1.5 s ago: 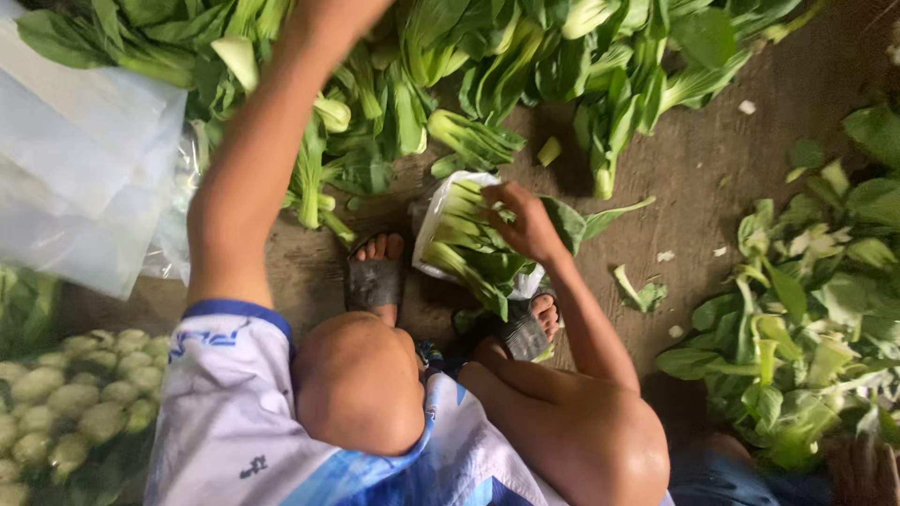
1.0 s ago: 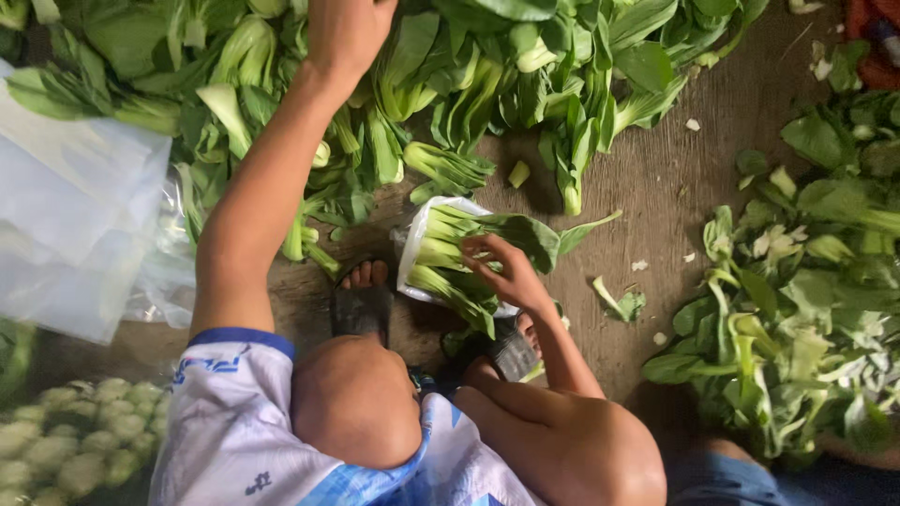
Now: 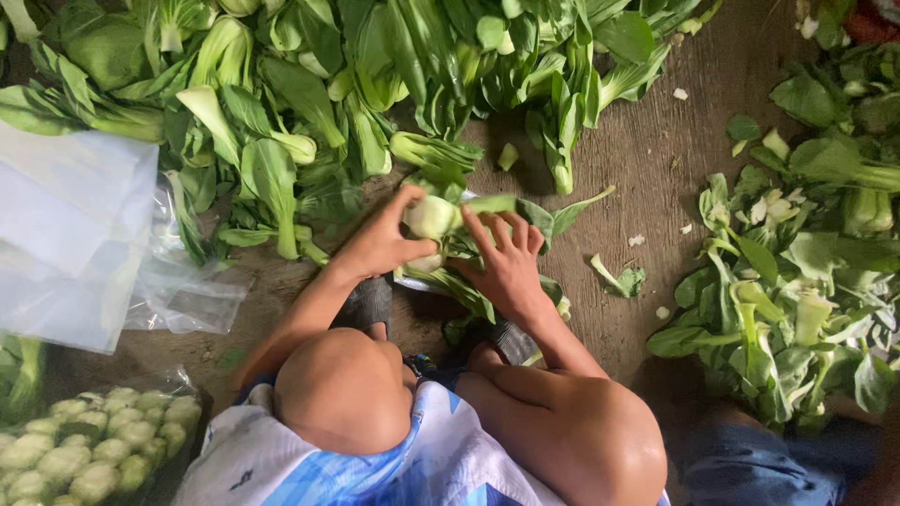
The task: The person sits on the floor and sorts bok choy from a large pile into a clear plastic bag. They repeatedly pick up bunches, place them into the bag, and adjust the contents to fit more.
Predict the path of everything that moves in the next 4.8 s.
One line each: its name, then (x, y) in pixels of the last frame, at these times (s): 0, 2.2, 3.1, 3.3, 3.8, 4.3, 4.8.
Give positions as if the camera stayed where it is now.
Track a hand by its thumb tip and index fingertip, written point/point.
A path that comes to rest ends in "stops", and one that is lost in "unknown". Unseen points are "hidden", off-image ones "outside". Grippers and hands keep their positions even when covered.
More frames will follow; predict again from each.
clear plastic bag: (443, 260) (443, 260) (443, 260) (443, 260) (447, 265) (426, 250) (424, 258)
bunch of three bok choy: (436, 214) (554, 281) (543, 300) (533, 306) (470, 279) (498, 289) (501, 279)
right hand: (457, 267)/(467, 210) (561, 290)/(564, 231) (538, 322)/(533, 262) (527, 316)/(519, 267) (506, 306)/(516, 308) (502, 284)/(509, 288) (511, 288)/(514, 297)

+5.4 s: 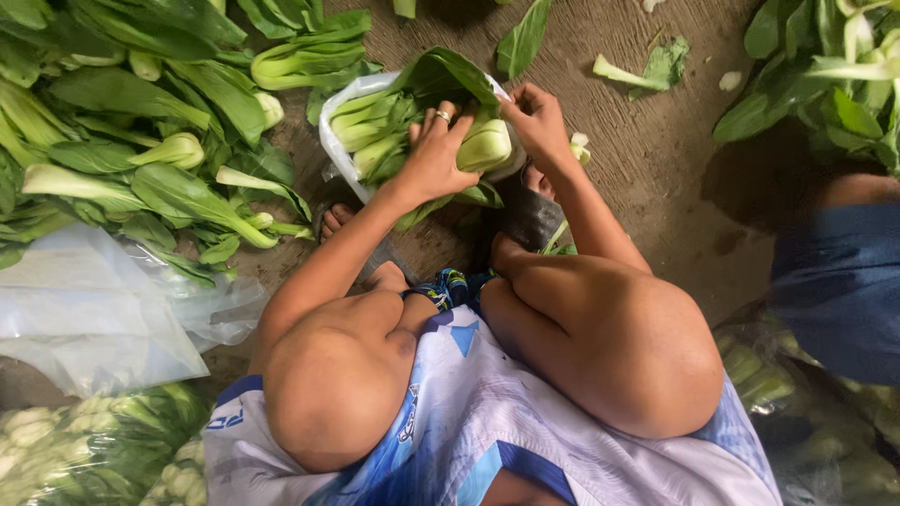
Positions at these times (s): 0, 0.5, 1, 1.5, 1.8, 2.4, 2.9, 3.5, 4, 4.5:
clear plastic bag: (401, 134) (409, 134) (422, 126) (430, 131) (430, 134) (427, 136) (440, 116) (443, 107) (488, 90) (488, 90)
bunch of three bok choy: (471, 145) (455, 150) (445, 143) (434, 126) stops
bok choy bunch: (309, 60) (309, 60) (309, 60) (309, 60) (309, 60) (309, 60) (309, 60) (309, 60) (309, 60) (265, 103)
left hand: (475, 175)/(470, 111) (488, 102)/(450, 40) (482, 90)/(459, 47) (445, 68)/(431, 44) (359, 119)/(339, 104) (357, 133)/(346, 107) (350, 146)/(324, 134) (395, 167)/(388, 167) (297, 78)/(269, 42) (282, 143)/(243, 109)
right hand: (495, 89)/(499, 95) (502, 82)/(487, 68) (489, 43)/(497, 37) (479, 66)/(483, 45) (473, 76)/(468, 59) (469, 89)/(469, 57) (532, 102)/(545, 68) (514, 137)/(538, 134) (537, 6)/outside outside

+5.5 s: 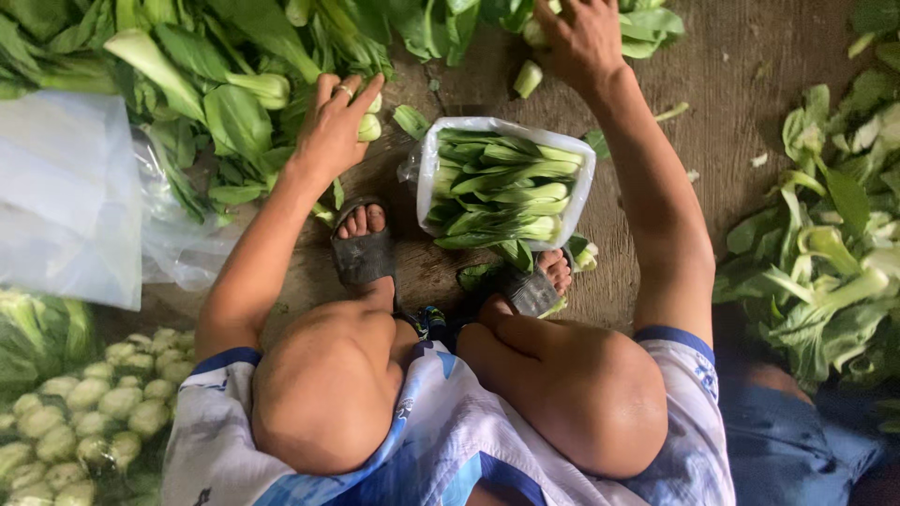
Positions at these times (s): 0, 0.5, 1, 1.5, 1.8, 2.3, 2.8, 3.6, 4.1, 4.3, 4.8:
bok choy bunch: (363, 112) (352, 138) (466, 177) (466, 203) (494, 223) (483, 267) (477, 263) (457, 236) (469, 251) stops
bok choy bunch: (551, 25) (657, 141) (524, 233) (501, 272) (544, 300) (538, 322) (531, 310) (509, 280) (522, 296) stops
left hand: (361, 142)/(376, 75) (368, 138)/(336, 72) (454, 202)/(456, 94) (463, 244)/(475, 134) (459, 250)/(510, 159) (401, 260)/(411, 230) (349, 223)/(353, 201) (442, 205)/(445, 182) (441, 260)/(456, 182) (457, 246)/(462, 186) (460, 243)/(464, 187)
right hand: (541, 49)/(535, 8) (588, 121)/(658, 53) (464, 215)/(555, 134) (460, 247)/(502, 151) (474, 258)/(525, 169) (490, 286)/(487, 206) (478, 272)/(469, 211) (463, 264)/(483, 216) (462, 277)/(489, 216) (466, 282)/(492, 217) (464, 288)/(497, 215)

